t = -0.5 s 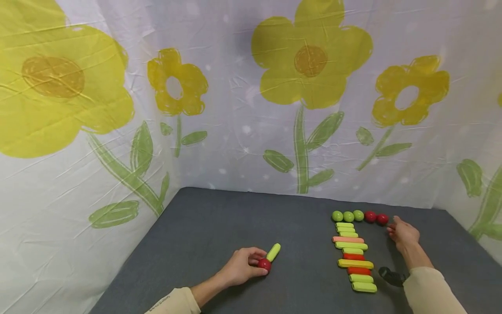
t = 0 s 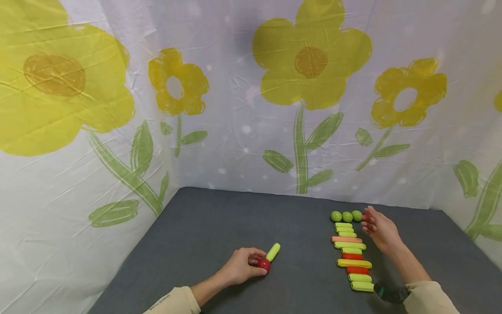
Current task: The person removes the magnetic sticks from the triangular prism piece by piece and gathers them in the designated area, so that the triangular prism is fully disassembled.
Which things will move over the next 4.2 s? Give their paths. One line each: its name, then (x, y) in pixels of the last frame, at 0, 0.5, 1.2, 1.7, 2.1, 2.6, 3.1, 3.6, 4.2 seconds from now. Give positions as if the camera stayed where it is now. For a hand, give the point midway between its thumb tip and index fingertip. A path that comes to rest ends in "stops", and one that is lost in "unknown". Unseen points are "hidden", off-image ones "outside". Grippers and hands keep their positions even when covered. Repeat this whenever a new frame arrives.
short lime-green magnetic stick: (273, 252) (273, 252) (272, 252) (277, 251) (280, 252) (306, 243) (336, 245) (358, 263) (367, 283)
right hand: (357, 207) (299, 229) (266, 245) (269, 246) (275, 241) (303, 233) (331, 235) (356, 254) (363, 277)

